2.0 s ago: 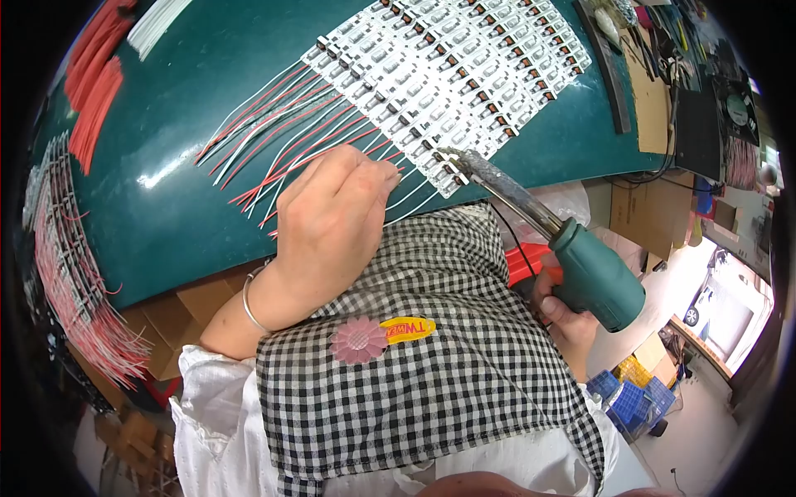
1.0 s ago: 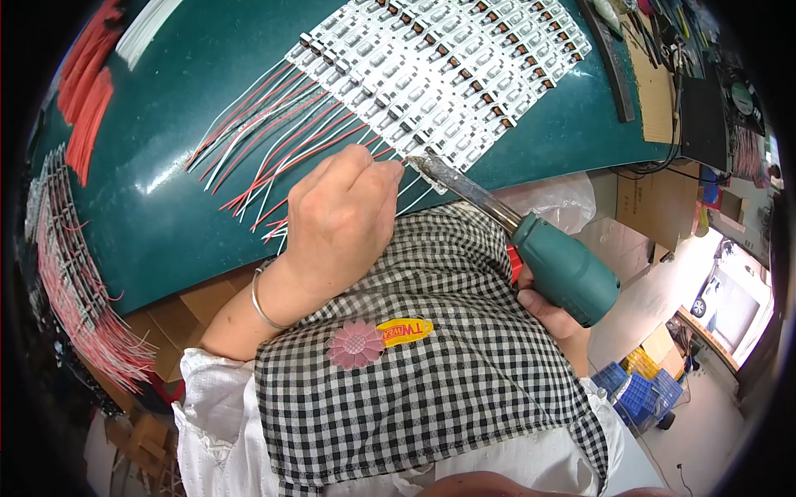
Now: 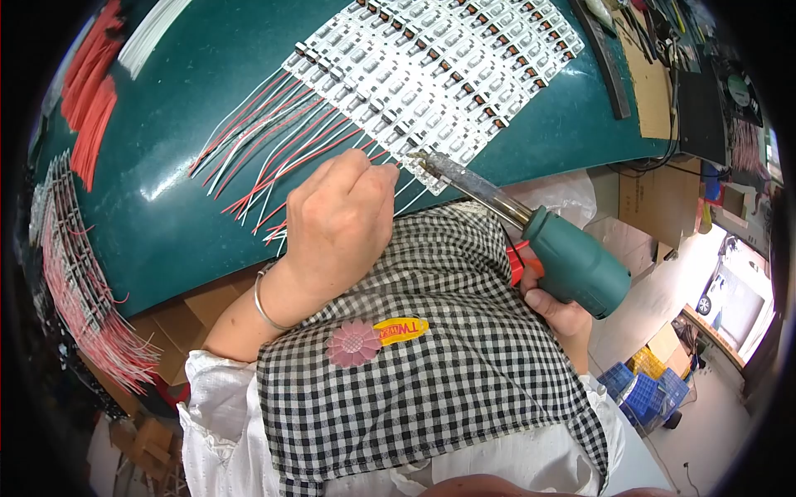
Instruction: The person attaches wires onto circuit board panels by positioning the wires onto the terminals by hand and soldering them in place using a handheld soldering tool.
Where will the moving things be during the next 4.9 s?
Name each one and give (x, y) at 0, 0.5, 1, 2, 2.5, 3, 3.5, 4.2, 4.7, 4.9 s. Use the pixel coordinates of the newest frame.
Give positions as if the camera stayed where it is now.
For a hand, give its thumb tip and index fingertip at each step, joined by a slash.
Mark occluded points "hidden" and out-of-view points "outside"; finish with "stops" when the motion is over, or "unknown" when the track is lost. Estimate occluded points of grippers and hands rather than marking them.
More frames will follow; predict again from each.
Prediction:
green soldering gun: (565, 255) (571, 250) (544, 248) (630, 227) (700, 79) (674, 141) (655, 135) (671, 155) (660, 130) (645, 139)
red wire: (399, 169) (383, 184) (396, 169) hidden hidden hidden hidden hidden (350, 209) (350, 209)
left hand: (384, 176)/(390, 171) (367, 176)/(365, 174) (376, 165)/(372, 168) (383, 157)/(381, 159) (381, 171)/(376, 173) (227, 161)/(215, 155) (175, 69)/(162, 76) (140, 128)/(132, 126) (104, 117)/(96, 120) (107, 114)/(101, 119)
right hand: (523, 292)/(531, 276) (528, 290)/(536, 270) (508, 285)/(513, 269) (579, 264)/(591, 204) (675, 72)/(675, 65) (641, 144)/(652, 135) (619, 149)/(627, 147) (598, 147)/(629, 114) (590, 146)/(614, 100) (564, 153)/(598, 108)

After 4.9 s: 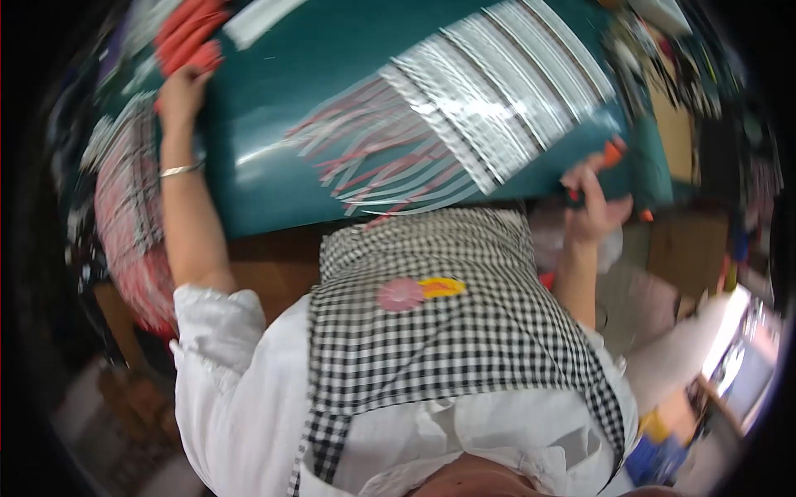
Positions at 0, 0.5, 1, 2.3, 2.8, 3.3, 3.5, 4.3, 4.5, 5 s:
green soldering gun: (647, 162) (526, 139) (560, 119) (599, 236) (576, 239) (570, 240) (572, 243) (599, 251) (590, 252) (577, 252)
white circuit board panel: (500, 89) (494, 88) (494, 74) stops
red wire: hidden (196, 66) (225, 46) (454, 140) (456, 141) (460, 140) (462, 139) hidden hidden hidden
left hand: (208, 71)/(200, 74) (208, 60)/(199, 61) (239, 45)/(237, 40) (443, 140)/(456, 131) (444, 145)/(457, 135) (450, 145)/(461, 135) (453, 145)/(463, 134) (462, 151)/(469, 144) stops
right hand: (583, 170)/(612, 138) (516, 177)/(549, 133) (524, 153)/(570, 119) (570, 267)/(570, 234) (535, 275)/(546, 231) (532, 268)/(536, 253) (533, 271)/(540, 253) (557, 280)/(571, 237) (546, 281)/(558, 253) (537, 278)/(545, 258)

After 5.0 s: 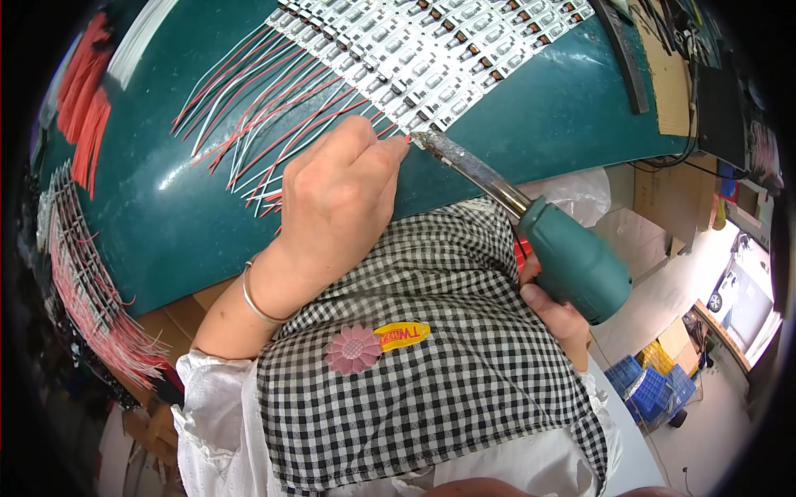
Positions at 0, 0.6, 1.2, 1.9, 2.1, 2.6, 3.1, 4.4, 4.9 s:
green soldering gun: (566, 252) (599, 257) (583, 252) (603, 246) (605, 244) (673, 198) (657, 218) (590, 227) (578, 229)
red wire: (407, 139) (406, 140) (418, 151) (417, 151) (412, 155) (337, 198) hidden hidden hidden
left hand: (392, 152)/(401, 141) (388, 155)/(395, 149) (402, 164)/(412, 155) (405, 163)/(415, 156) (394, 170)/(403, 163) (117, 209)/(113, 204) (448, 102)/(462, 97) (417, 133)/(430, 120) (412, 136)/(432, 120)
right hand: (516, 289)/(525, 263) (542, 303)/(560, 239) (536, 292)/(549, 249) (550, 296)/(564, 233) (555, 291)/(565, 226) (623, 251)/(626, 178) (611, 263)/(617, 198) (548, 264)/(553, 224) (530, 264)/(538, 241)

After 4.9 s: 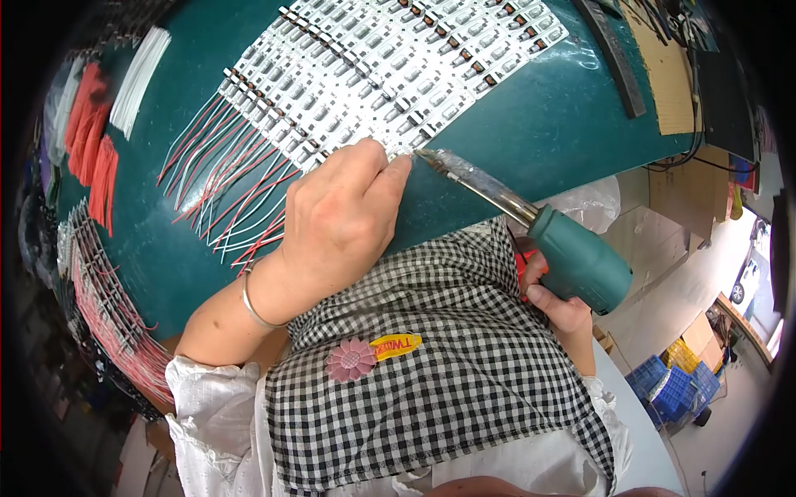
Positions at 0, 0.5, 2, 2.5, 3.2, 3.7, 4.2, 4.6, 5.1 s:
green soldering gun: (571, 252) (603, 243) (585, 257) (566, 252) (614, 235) (742, 177) (723, 84) hidden hidden
red wire: (249, 265) (247, 265) (407, 157) (408, 157) (405, 153) (377, 182) (346, 216) stops
left hand: (388, 180)/(403, 164) (386, 177)/(397, 164) (379, 146)/(376, 149) (378, 146)/(377, 149) (375, 142)/(372, 144) (384, 140)/(375, 147) (202, 253)/(199, 247) (154, 65)/(145, 67) (138, 60)/(138, 58)
right hand: (522, 290)/(529, 267) (550, 293)/(558, 231) (526, 299)/(534, 274) (512, 300)/(523, 267) (543, 290)/(563, 220) (696, 192)/(698, 132) (672, 76)/(683, 65) (733, 181)/(756, 145) (681, 188)/(699, 97)

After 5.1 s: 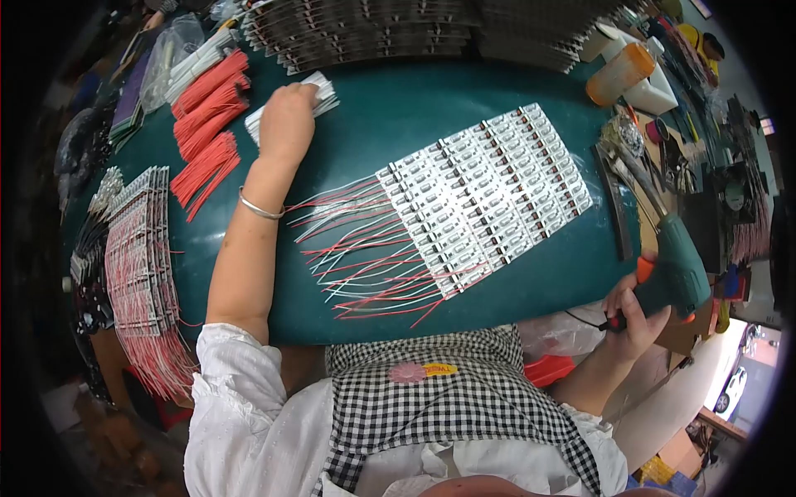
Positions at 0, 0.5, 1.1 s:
green soldering gun: (677, 261) (603, 177) (521, 177)
small bunch of white wires: (292, 106) (426, 216) (428, 221)
left hand: (314, 98)/(312, 95) (460, 193)/(464, 197) (465, 198)/(469, 203)
right hand: (626, 290)/(646, 247) (554, 225)/(565, 170) (497, 223)/(500, 175)

